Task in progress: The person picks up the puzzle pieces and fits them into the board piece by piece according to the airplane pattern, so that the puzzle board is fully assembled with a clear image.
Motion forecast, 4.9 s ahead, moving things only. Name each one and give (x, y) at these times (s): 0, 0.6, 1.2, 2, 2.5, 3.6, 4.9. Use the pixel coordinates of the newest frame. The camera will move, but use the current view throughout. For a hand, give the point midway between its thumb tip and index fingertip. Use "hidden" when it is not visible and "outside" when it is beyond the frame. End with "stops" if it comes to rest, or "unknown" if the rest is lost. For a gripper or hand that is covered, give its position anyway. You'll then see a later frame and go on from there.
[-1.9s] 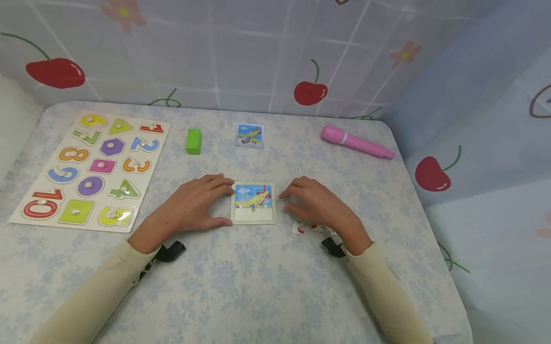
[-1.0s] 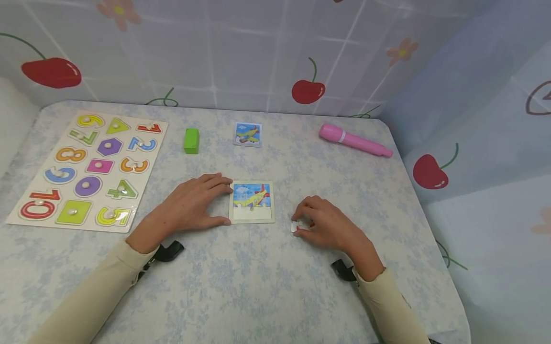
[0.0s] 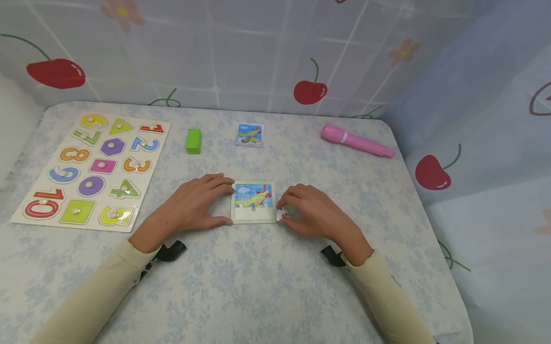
white puzzle piece with red mark: (282, 215) (266, 209) (249, 212) (241, 214) stops
right hand: (283, 217) (267, 210) (248, 212) (242, 215) (243, 215) (321, 215) (319, 224)

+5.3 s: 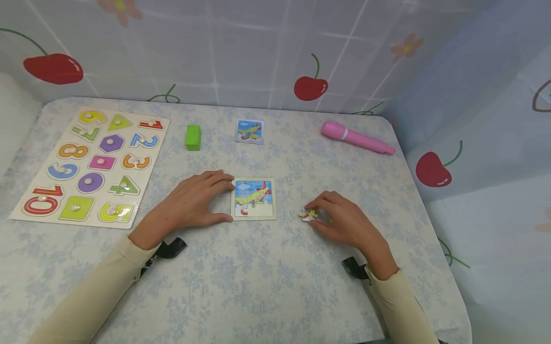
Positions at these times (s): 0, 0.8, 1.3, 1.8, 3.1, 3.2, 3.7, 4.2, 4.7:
red and yellow puzzle piece: (308, 215) (285, 208) (271, 204) (261, 206) (253, 209) stops
right hand: (311, 218) (288, 210) (275, 207) (264, 208) (257, 214) (257, 214) (257, 212) (274, 208) (308, 209)

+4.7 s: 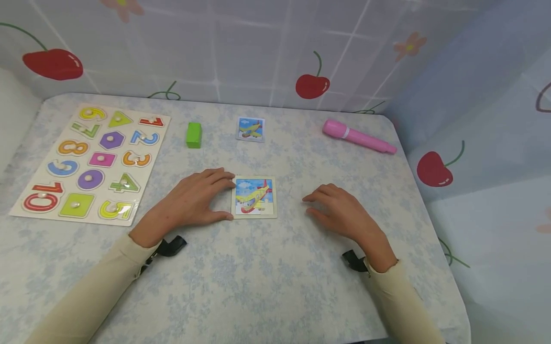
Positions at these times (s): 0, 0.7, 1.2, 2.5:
yellow and white puzzle piece: hidden (336, 222) (337, 224) (291, 201)
right hand: (309, 208) (335, 224) (337, 227) (291, 204)

